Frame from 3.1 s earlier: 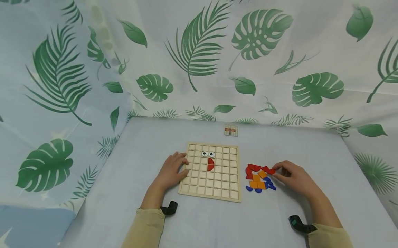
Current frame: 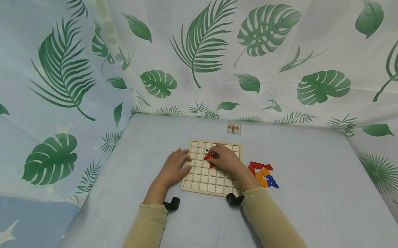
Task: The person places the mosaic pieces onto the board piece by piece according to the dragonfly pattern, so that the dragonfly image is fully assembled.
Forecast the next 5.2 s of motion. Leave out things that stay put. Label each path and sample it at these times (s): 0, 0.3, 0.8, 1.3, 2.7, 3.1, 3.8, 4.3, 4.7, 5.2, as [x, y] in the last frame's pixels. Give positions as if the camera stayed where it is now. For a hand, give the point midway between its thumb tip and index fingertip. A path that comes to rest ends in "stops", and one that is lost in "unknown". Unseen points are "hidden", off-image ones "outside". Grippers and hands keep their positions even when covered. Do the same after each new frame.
right hand: [214, 158] [214, 157] [213, 157] [214, 156] [276, 165] stops

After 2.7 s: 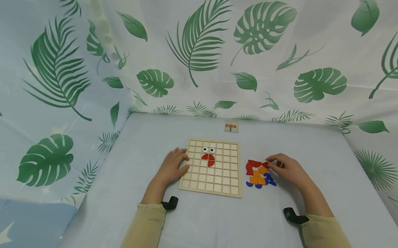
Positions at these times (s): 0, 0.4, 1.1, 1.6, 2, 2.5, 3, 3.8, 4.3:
red quarter-circle mosaic piece: [266, 165] [265, 165] [267, 164] [267, 165] [267, 164] [268, 164] [268, 163] [241, 157] [221, 158]
right hand: [273, 163] [274, 164] [275, 165] [274, 165] [274, 165] [274, 165] [273, 164] [248, 158] [228, 158]

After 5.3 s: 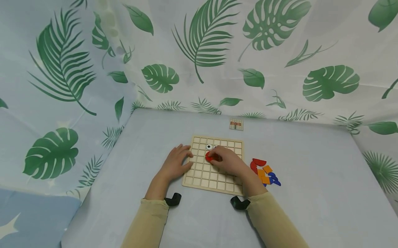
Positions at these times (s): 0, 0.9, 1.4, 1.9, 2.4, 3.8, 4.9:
right hand: [216, 159] [213, 161] [213, 162] [226, 154] [261, 156] [279, 169] [282, 167]

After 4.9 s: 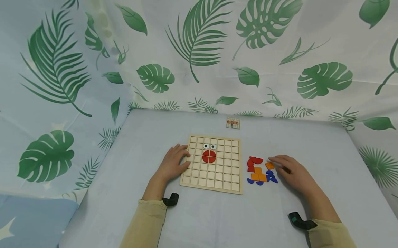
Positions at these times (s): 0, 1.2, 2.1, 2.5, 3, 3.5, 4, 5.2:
orange square mosaic piece: [270, 165] [271, 163] [242, 151] [225, 149] [211, 150] [201, 150] [199, 152] [198, 152]
right hand: [278, 164] [276, 162] [247, 152] [230, 149] [216, 149] [207, 150] stops

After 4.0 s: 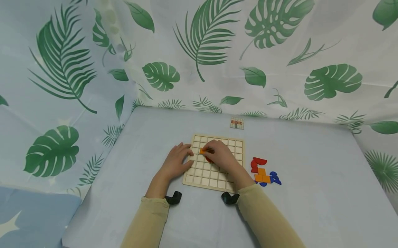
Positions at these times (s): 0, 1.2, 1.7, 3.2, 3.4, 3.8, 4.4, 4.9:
right hand: [209, 152] [208, 151] [208, 151] [232, 141] [242, 142] [258, 148] [271, 157] [271, 161]

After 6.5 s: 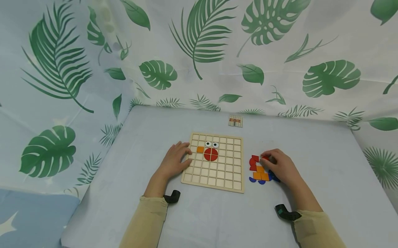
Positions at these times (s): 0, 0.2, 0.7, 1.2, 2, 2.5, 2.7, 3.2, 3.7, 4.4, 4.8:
red quarter-circle mosaic piece: [264, 158] [264, 156] [263, 156] [262, 156] [262, 157] [262, 158] [262, 158] [262, 159] [262, 158] [249, 149] [225, 144]
right hand: [267, 158] [266, 157] [268, 156] [268, 157] [267, 158] [267, 158] [267, 158] [266, 159] [268, 158] [254, 150] [231, 145]

